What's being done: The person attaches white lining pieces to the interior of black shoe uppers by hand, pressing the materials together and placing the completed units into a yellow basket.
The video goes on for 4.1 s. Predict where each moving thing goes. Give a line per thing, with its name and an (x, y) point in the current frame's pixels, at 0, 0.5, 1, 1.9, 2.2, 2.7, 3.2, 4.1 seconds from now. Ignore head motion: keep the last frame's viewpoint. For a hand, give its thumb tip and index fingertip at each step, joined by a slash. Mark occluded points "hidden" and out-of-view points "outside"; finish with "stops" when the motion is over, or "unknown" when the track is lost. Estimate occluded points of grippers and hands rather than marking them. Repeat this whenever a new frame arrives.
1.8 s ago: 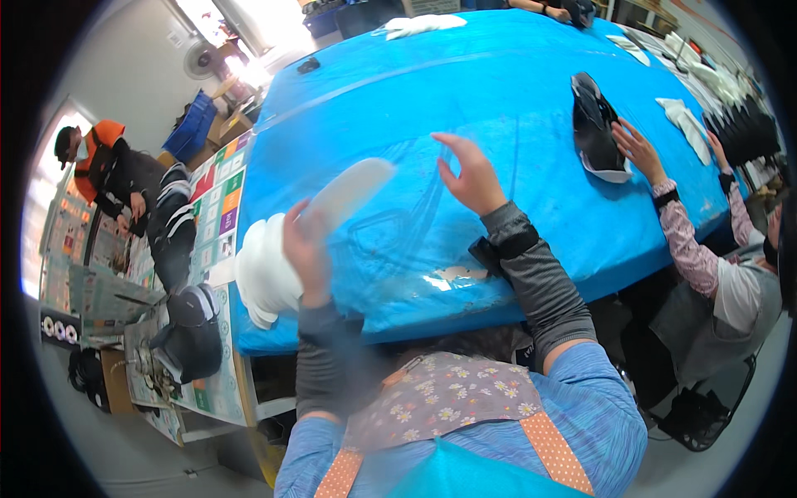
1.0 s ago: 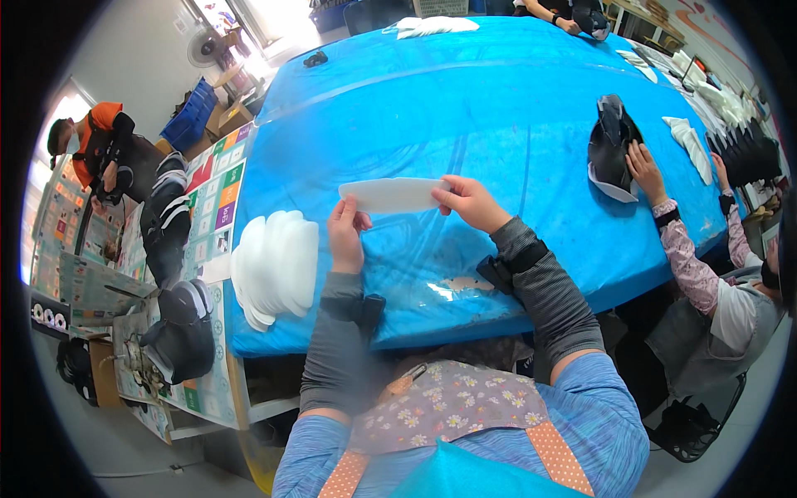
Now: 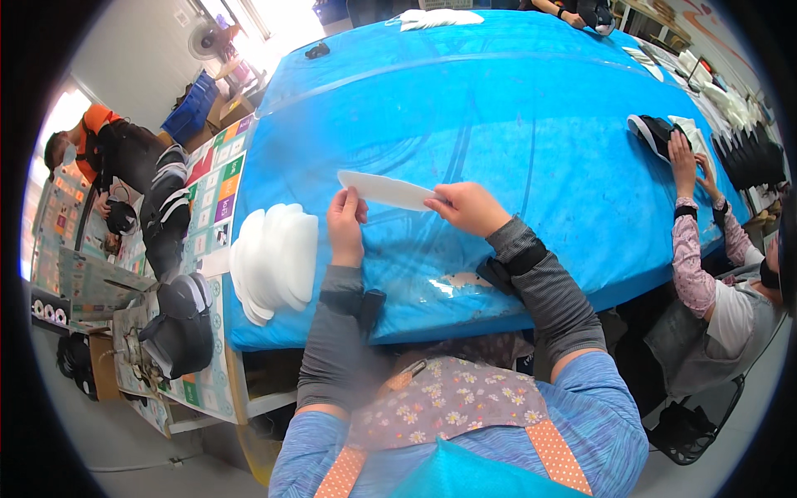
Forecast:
left hand: (349, 188)/(361, 196) (363, 191)/(371, 197) (361, 189)/(373, 193) (373, 194)/(378, 191) (372, 195)/(378, 192) (372, 193)/(378, 192) (376, 194)/(381, 192) (369, 192)/(372, 191)

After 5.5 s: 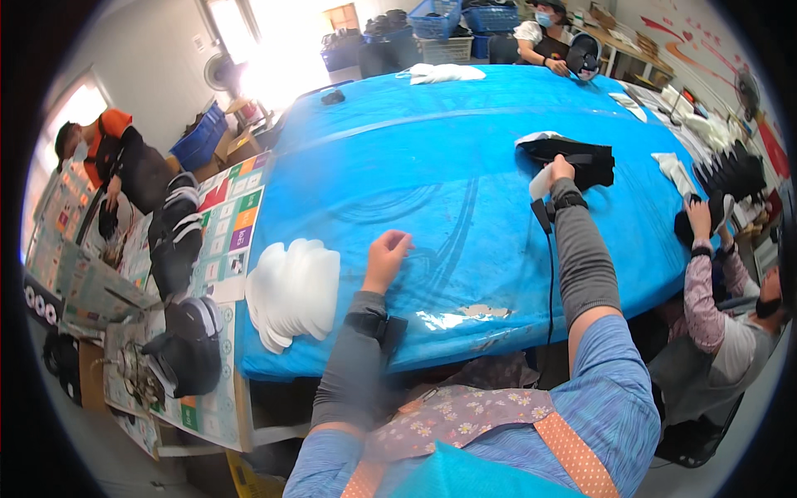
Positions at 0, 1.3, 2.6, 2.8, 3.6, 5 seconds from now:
white lining piece: (540, 183) (574, 298) (415, 350) (407, 337) (405, 310) (457, 181)
black shoe upper: (570, 159) (427, 320) (418, 314) (418, 314) (418, 314) (461, 306)
left hand: (401, 239)/(402, 240) (312, 250)/(327, 244) (368, 346)/(384, 342) (366, 351)/(380, 327) (407, 335)/(402, 314) (361, 265)/(388, 240)
right hand: (545, 151)/(536, 158) (600, 236)/(592, 260) (457, 332)/(457, 328) (458, 323)/(455, 324) (403, 395)/(423, 311) (455, 192)/(462, 183)

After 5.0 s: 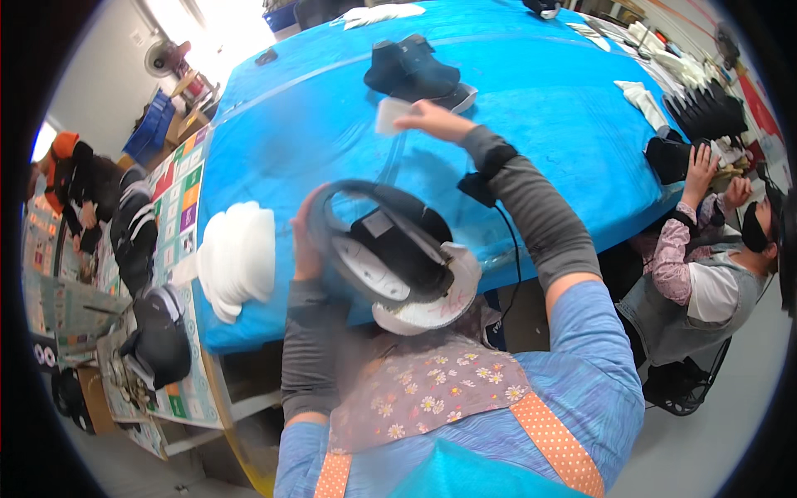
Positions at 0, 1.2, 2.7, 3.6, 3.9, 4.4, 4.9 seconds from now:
white lining piece: (392, 116) (436, 99) (346, 280) (349, 277) (346, 282) (349, 292) (350, 290)
black shoe upper: (392, 253) (369, 254) (419, 261) stops
left hand: (285, 222)/(318, 189) (288, 220)/(325, 198) (315, 256)/(325, 236) (317, 260)/(328, 239) (305, 260)/(326, 243) (332, 267)/(325, 246) (331, 258)/(332, 242)
right hand: (387, 128)/(401, 118) (445, 122)/(451, 84) (377, 305)/(379, 255) (378, 294)/(376, 248) (375, 301)/(373, 251) (368, 300)/(368, 262) (370, 299)/(370, 250)

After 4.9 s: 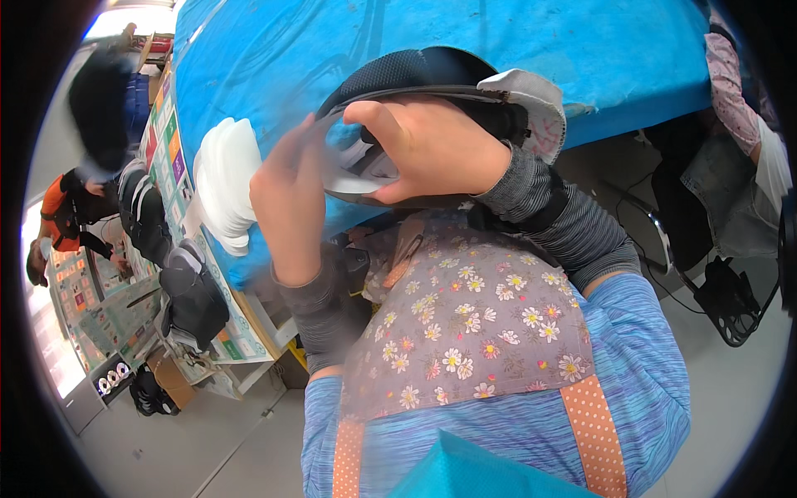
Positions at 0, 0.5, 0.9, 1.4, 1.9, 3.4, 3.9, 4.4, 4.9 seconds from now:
white lining piece: (345, 174) (351, 175) (322, 148) (325, 139) (338, 119) hidden hidden hidden hidden
black shoe upper: (436, 115) (437, 113) (435, 109) (437, 102) (443, 99) (388, 159) (390, 151) (390, 159) (384, 168)
left hand: (312, 140)/(310, 119) (327, 121)/(325, 111) (251, 135)/(317, 92) (255, 148)/(316, 79) (283, 144)/(304, 91) (297, 128)/(281, 96) (321, 117)/(306, 115) (336, 110)/(331, 96) (343, 115)/(342, 102)
right hand: (376, 181)/(354, 116) (371, 181)/(365, 125) (369, 189)/(363, 175) (382, 155)/(359, 145) (371, 155)/(348, 138) (406, 74)/(401, 55) (385, 76)/(382, 58) (379, 90)/(361, 79) (381, 89)/(364, 84)

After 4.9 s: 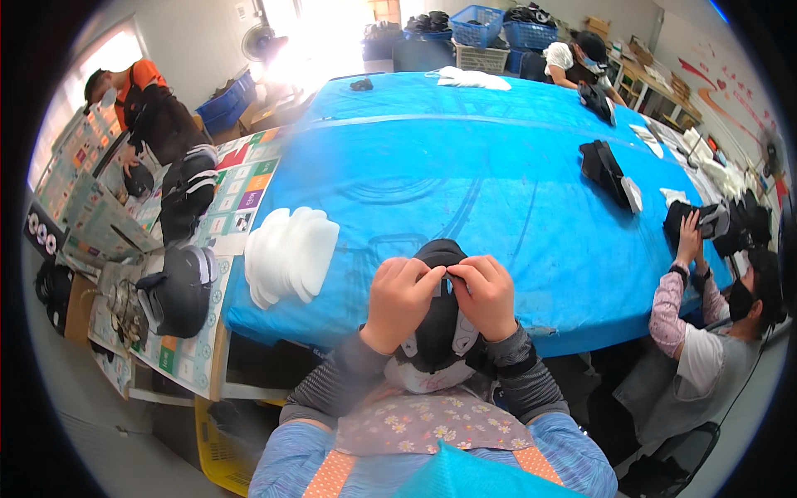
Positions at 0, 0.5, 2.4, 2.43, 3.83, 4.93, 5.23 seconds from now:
black shoe upper: (436, 317) (436, 319) (442, 309) (442, 311) (447, 337) stops
left hand: (432, 276)/(439, 270) (423, 281)/(429, 275) (421, 258)/(418, 256) (419, 262)/(417, 260) (416, 286)/(413, 284) (434, 291)/(434, 286) (423, 294)/(422, 291)
right hand: (457, 275)/(455, 268) (461, 276)/(463, 271) (481, 271)/(485, 267) (481, 271)/(485, 268) (478, 284)/(484, 281) (468, 284)/(472, 281) (480, 287)/(485, 286)

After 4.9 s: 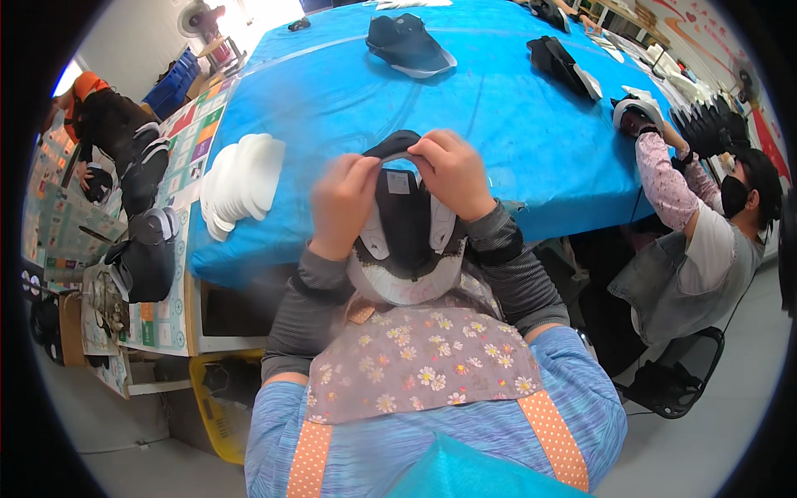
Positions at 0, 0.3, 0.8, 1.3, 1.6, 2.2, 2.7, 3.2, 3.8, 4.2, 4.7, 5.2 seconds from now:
black shoe upper: (403, 218) (403, 218) (403, 219) (403, 219) (404, 217) (405, 215) (406, 214) (407, 215) (388, 201) (384, 209) (375, 212) (346, 217)
left hand: (378, 170)/(376, 163) (368, 175)/(364, 171) (361, 178)/(355, 175) (355, 182)/(355, 174) (360, 175)/(357, 168) (378, 159)/(378, 153) (371, 165)/(357, 151) (369, 165)/(364, 147) (368, 157)/(365, 163) (365, 162)/(362, 164) (347, 165)/(342, 175) (291, 192)/(289, 181)
right hand: (413, 158)/(416, 153) (428, 161)/(432, 157) (437, 162)/(443, 160) (444, 164)/(451, 162) (440, 158)/(447, 158) (423, 151)/(429, 146) (431, 153)/(444, 137) (442, 155)/(451, 145) (391, 184)/(397, 154) (379, 173)/(396, 176) (369, 180)/(385, 166) (352, 153)/(350, 138)

